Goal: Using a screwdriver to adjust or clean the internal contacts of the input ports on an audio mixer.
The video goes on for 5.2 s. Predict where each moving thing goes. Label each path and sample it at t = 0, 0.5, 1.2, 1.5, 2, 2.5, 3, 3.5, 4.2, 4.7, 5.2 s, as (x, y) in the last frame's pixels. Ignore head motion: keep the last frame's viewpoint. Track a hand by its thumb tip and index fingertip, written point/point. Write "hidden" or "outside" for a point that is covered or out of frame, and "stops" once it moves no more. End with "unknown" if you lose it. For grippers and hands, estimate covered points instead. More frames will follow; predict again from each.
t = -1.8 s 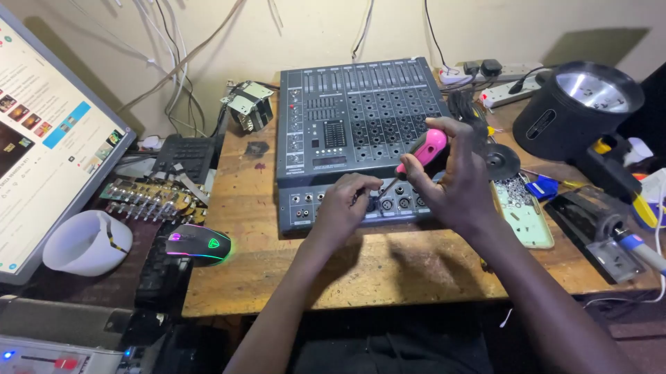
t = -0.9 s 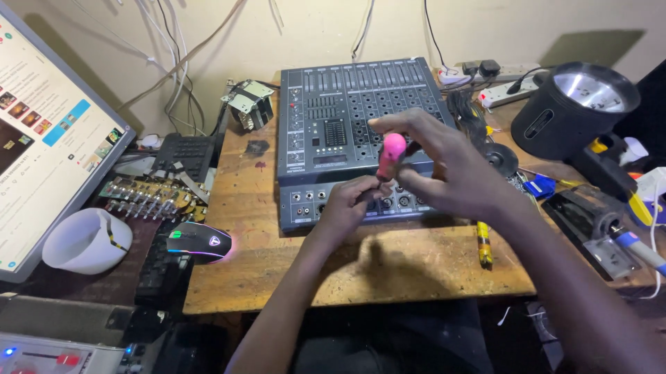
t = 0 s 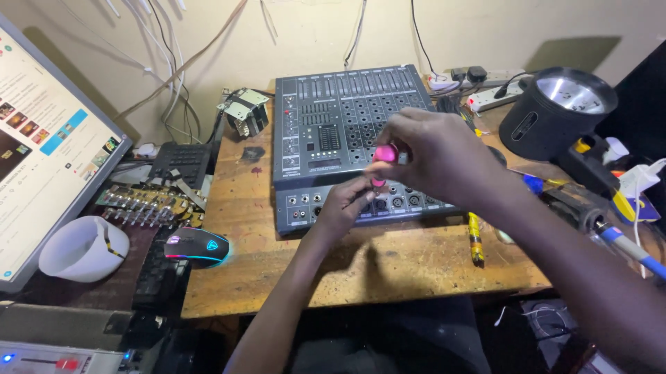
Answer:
pink and black screwdriver: (382, 169) (382, 173) (387, 166) (372, 172) (384, 180) (387, 177) (372, 185) (388, 183) (385, 179) (384, 183) (377, 185)
left hand: (375, 193)/(387, 187) (373, 200)/(387, 191) (383, 202)/(384, 196) (386, 201)/(377, 198) (383, 203)/(375, 194) (388, 207)/(387, 189) (379, 206)/(383, 205) (391, 192)/(384, 185) (383, 195)/(392, 193) (379, 192)/(388, 203) (376, 191)/(388, 202)
right hand: (374, 174)/(388, 155) (398, 162)/(370, 155) (374, 164)/(387, 158) (343, 161)/(378, 159) (355, 153)/(402, 161) (378, 158)/(403, 154) (380, 170)/(354, 164) (364, 149)/(402, 150) (378, 156)/(388, 149) (379, 170)/(388, 164) (373, 178)/(382, 159)

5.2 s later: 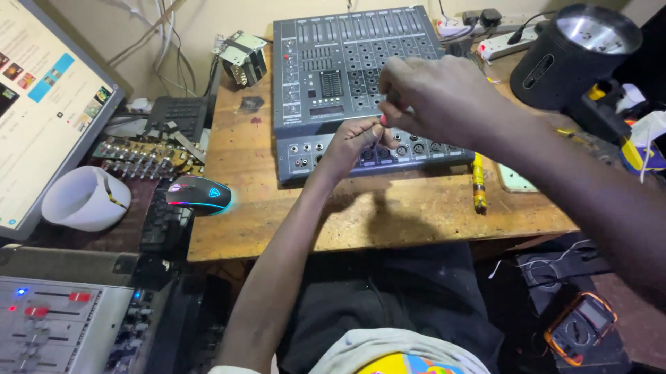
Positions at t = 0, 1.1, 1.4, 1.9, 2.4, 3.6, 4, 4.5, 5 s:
pink and black screwdriver: (386, 116) (388, 113) (393, 117) (385, 117) (408, 111) (617, 146) (622, 138) (544, 101) (437, 97)
small dark screw: hidden hidden hidden hidden hidden (543, 162) (541, 153) (444, 134) (365, 140)
left hand: (384, 127)/(396, 140) (386, 132)/(395, 141) (386, 133)/(395, 144) (382, 133)/(388, 146) (394, 139)/(402, 142) (432, 155)/(431, 138) (425, 152)/(429, 139) (447, 145)/(451, 143) (368, 143)/(375, 135)
right hand: (383, 109)/(392, 88) (383, 102)/(385, 95) (399, 123)/(386, 92) (381, 125)/(381, 90) (385, 105)/(409, 71) (628, 133)/(662, 127) (634, 123)/(665, 120) (568, 76)/(603, 65) (452, 66)/(482, 55)

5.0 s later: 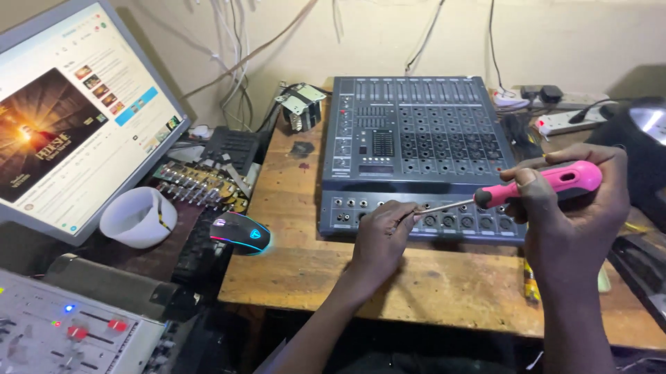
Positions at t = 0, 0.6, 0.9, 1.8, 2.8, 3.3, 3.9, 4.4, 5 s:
pink and black screwdriver: (505, 193) (481, 186) (478, 187) (483, 180) (372, 178) (366, 175) (357, 176) (341, 179) (305, 178)
small dark screw: (415, 213) (401, 206) (398, 208) (392, 204) (337, 213) (335, 211) (337, 211) hidden hidden
left hand: (417, 214)/(425, 206) (402, 212)/(405, 203) (401, 213)/(404, 203) (393, 209)/(396, 199) (322, 223)/(331, 206) (325, 217)/(333, 200) (339, 208)/(349, 193) (346, 203)/(351, 199) (354, 207)/(347, 203)
right hand: (526, 167)/(561, 162) (499, 161)/(532, 153) (497, 162)/(529, 156) (507, 154)/(540, 148) (372, 162)/(389, 147) (364, 162)/(380, 147) (354, 167)/(366, 151) (332, 187)/(298, 166) (310, 190)/(297, 171)

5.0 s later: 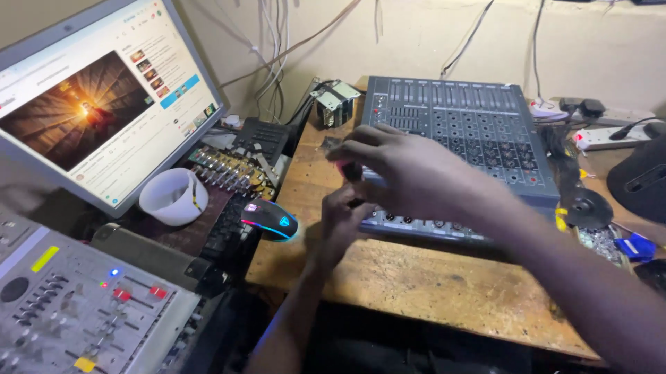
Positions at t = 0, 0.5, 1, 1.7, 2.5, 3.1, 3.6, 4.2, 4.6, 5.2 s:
pink and black screwdriver: (351, 173) (361, 168) (378, 178) (367, 180) (369, 179) (388, 185) stops
left hand: (386, 207)/(379, 203) (383, 195)/(373, 188) (416, 196)/(409, 174) (417, 195)/(407, 163) (387, 234)/(371, 205) (387, 222)/(369, 205) (381, 224)/(366, 206) stops
right hand: (355, 186)/(343, 166) (345, 174)/(373, 164) (384, 185)/(372, 181) (382, 172)/(359, 167) (358, 182)/(383, 169) (386, 182)/(390, 163) (382, 180)/(383, 168) (381, 177)/(392, 165) (392, 181)/(395, 157) (383, 184)/(391, 158)

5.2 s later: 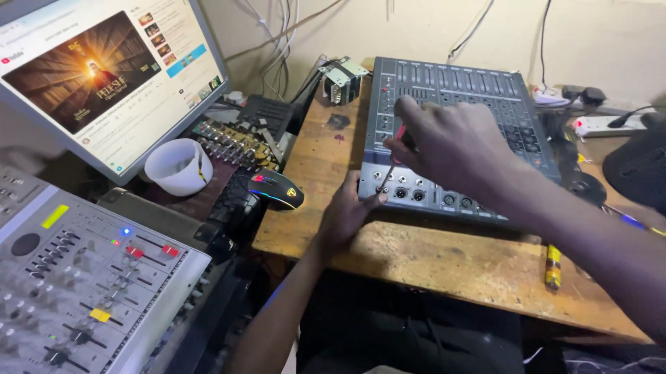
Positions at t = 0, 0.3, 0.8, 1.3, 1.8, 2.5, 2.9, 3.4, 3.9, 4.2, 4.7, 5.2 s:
pink and black screwdriver: (399, 151) (391, 159) (389, 158) (396, 155) (392, 157) (387, 161) (394, 159) (397, 156) (393, 156) (390, 161) (404, 156) (400, 160)
right hand: (397, 150)/(406, 125) (393, 161)/(390, 135) (392, 166)/(385, 141) (410, 167)/(398, 143) (403, 161)/(392, 145) (390, 166)/(385, 139) (406, 165)/(382, 122) (386, 166)/(397, 129) (381, 155)/(397, 132) (404, 171)/(384, 150) (393, 167)/(400, 125) (399, 153)/(403, 136)

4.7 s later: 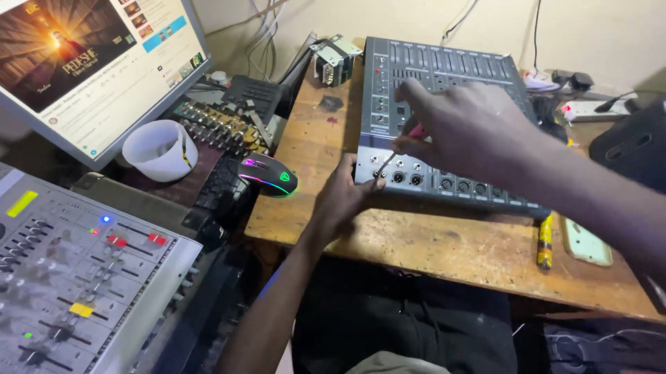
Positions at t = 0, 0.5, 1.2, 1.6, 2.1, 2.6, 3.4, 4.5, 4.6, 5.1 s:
pink and black screwdriver: (408, 138) (402, 143) (372, 155) (380, 154) (388, 157) (400, 151) (427, 138) outside outside outside
left hand: (389, 179)/(369, 163) (391, 180)/(373, 165) (378, 173)/(372, 162) (392, 168)/(387, 161) (392, 169)/(392, 168) (396, 172)/(400, 166) (383, 180)/(385, 178) (485, 214)/(502, 200) (502, 221)/(521, 211) (597, 238)/(621, 222)
right hand: (396, 149)/(404, 105) (401, 135)/(406, 117) (373, 169)/(364, 129) (390, 131)/(395, 123) (378, 143)/(405, 133) (421, 152)/(387, 124) (432, 139)/(424, 106) outside outside outside

